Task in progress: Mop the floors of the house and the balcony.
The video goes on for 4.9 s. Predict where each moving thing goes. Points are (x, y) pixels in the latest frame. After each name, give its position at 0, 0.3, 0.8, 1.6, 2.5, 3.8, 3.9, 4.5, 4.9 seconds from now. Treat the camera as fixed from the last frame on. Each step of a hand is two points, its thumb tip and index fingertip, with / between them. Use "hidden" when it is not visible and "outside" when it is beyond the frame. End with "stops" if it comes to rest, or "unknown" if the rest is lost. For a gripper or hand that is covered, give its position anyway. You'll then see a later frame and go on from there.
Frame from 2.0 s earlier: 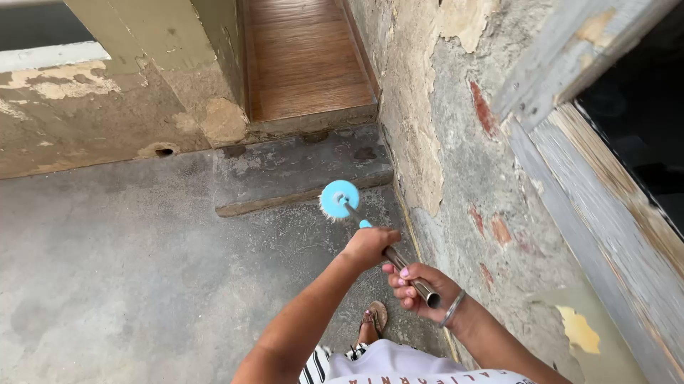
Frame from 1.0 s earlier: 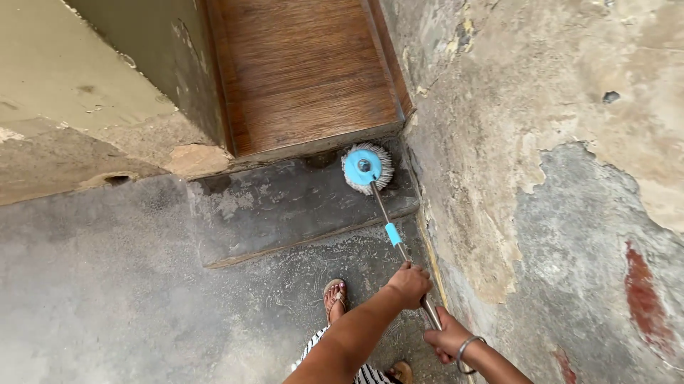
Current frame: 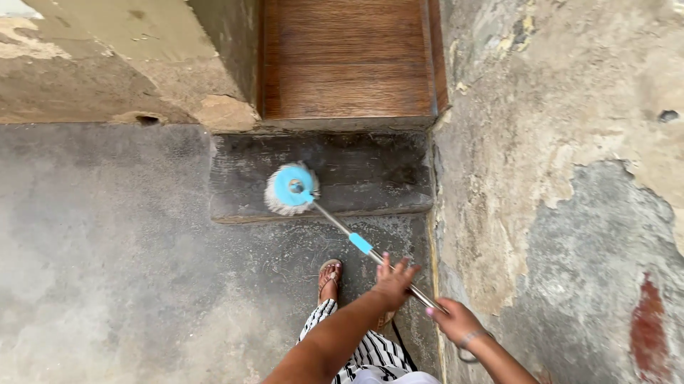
spin mop with blue head and steel handle: (359, 242) (448, 246) (346, 216) (428, 225) (303, 173) (392, 216) (352, 208) (422, 174) (374, 134)
left hand: (413, 294)/(421, 266) (476, 316)/(485, 295) (381, 272)/(381, 256) (492, 281)/(505, 251) (345, 202)/(326, 180) (429, 262)/(428, 249) (393, 247)/(388, 237) (488, 216)/(478, 209) (424, 186)/(423, 161)
right hand: (427, 310)/(431, 309) (475, 338)/(478, 338) (394, 302)/(399, 283) (510, 297)/(510, 292) (363, 201)/(358, 188) (468, 283)/(456, 250) (422, 265)/(413, 239) (571, 257)/(544, 226) (446, 204)/(440, 181)

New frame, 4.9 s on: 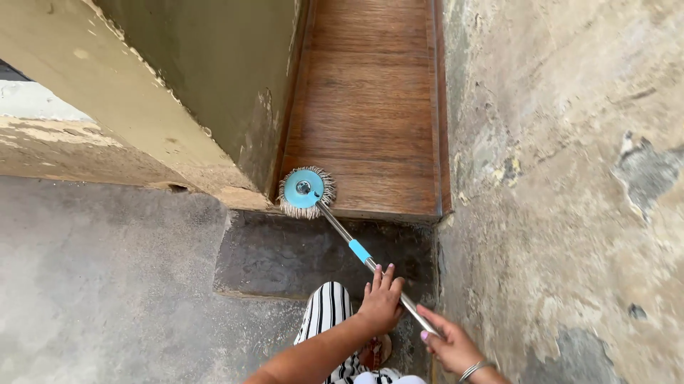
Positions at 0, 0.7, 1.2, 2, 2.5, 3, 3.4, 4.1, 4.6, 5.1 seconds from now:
spin mop with blue head and steel handle: (359, 250) (368, 189) (433, 208) (422, 97) (417, 43) (383, 198) (333, 77) (411, 230) (383, 110) outside
left hand: (403, 309)/(404, 283) (391, 239)/(408, 231) (428, 249)/(457, 247) (414, 262)/(441, 239) (411, 110)/(416, 74) (399, 243)/(410, 236) (339, 124)/(350, 111) (430, 276)/(449, 271) (400, 148)/(407, 133) (381, 12)/(382, 21)
right hand: (422, 334)/(419, 306) (400, 259)/(406, 240) (448, 304)/(458, 287) unknown

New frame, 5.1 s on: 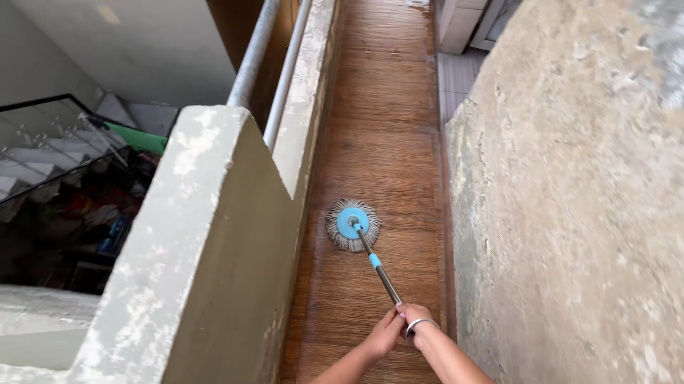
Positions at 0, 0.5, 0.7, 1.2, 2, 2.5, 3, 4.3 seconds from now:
spin mop with blue head and steel handle: (374, 260) (375, 175) (375, 137) (383, 48) outside outside outside outside
left hand: (403, 316)/(402, 306) (417, 185)/(415, 205) (410, 132)/(409, 150) (405, 47)/(402, 68) outside outside outside outside
right hand: (399, 305)/(397, 309) (397, 205)/(396, 211) (394, 159)/(396, 162) (408, 44)/(413, 46) outside outside outside outside

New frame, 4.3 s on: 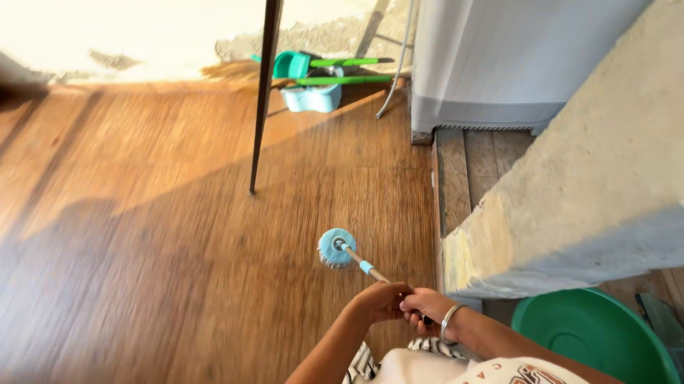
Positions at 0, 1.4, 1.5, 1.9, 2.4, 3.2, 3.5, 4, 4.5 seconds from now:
spin mop with blue head and steel handle: (366, 267) (377, 83) (386, 81) (399, 90) (395, 95) (324, 105) (305, 122) (378, 109) (301, 106)
left hand: (410, 287)/(413, 295) (394, 112)/(382, 111) (401, 111)/(387, 110) (409, 115)/(406, 113) (406, 101)/(404, 112) (333, 126)/(341, 121) (330, 146)/(320, 136) (399, 121)/(397, 115) (320, 131)/(317, 126)
right hand: (403, 304)/(407, 304) (389, 104)/(388, 106) (395, 101)/(394, 103) (401, 118)/(406, 123) (397, 119)/(404, 123) (348, 127)/(348, 127) (337, 129)/(338, 129) (415, 121)/(417, 121) (330, 112)/(330, 111)

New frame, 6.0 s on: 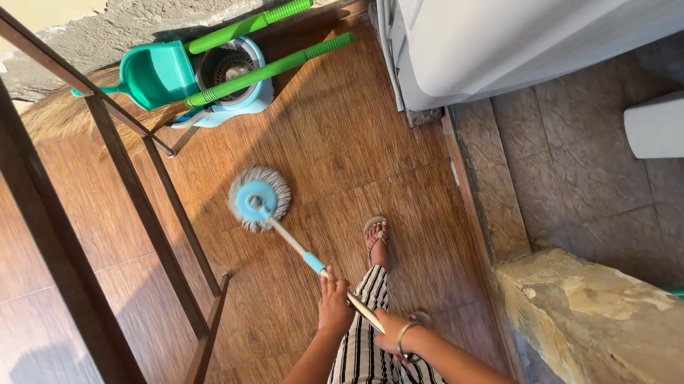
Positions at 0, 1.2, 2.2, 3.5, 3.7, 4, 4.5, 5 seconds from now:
spin mop with blue head and steel handle: (313, 262) (461, 304) outside outside outside outside outside outside
left hand: (359, 297)/(350, 285) outside/(463, 360) outside outside outside outside outside outside
right hand: (382, 338)/(377, 320) outside outside outside outside outside outside outside

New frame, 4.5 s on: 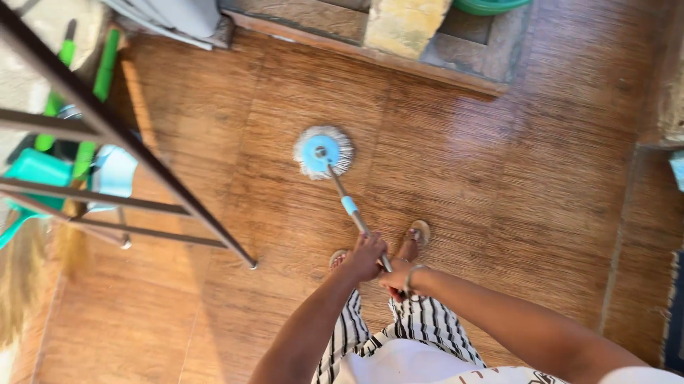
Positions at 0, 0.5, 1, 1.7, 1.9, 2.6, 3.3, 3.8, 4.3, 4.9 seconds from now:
spin mop with blue head and steel handle: (348, 205) (309, 256) (478, 250) (457, 302) (391, 311) (466, 334) (620, 275) (638, 152) outside outside
left hand: (378, 271)/(387, 254) (369, 290)/(357, 256) (509, 317)/(519, 285) (481, 376)/(486, 360) (424, 367)/(426, 351) outside/(496, 358) (645, 330)/(621, 318) (643, 206)/(629, 195) outside/(665, 159) (677, 220)/(676, 214)
right hand: (382, 282)/(386, 287) (366, 293)/(374, 298) (520, 328)/(524, 336) outside outside outside (616, 332)/(618, 340) (642, 207)/(635, 213) outside outside

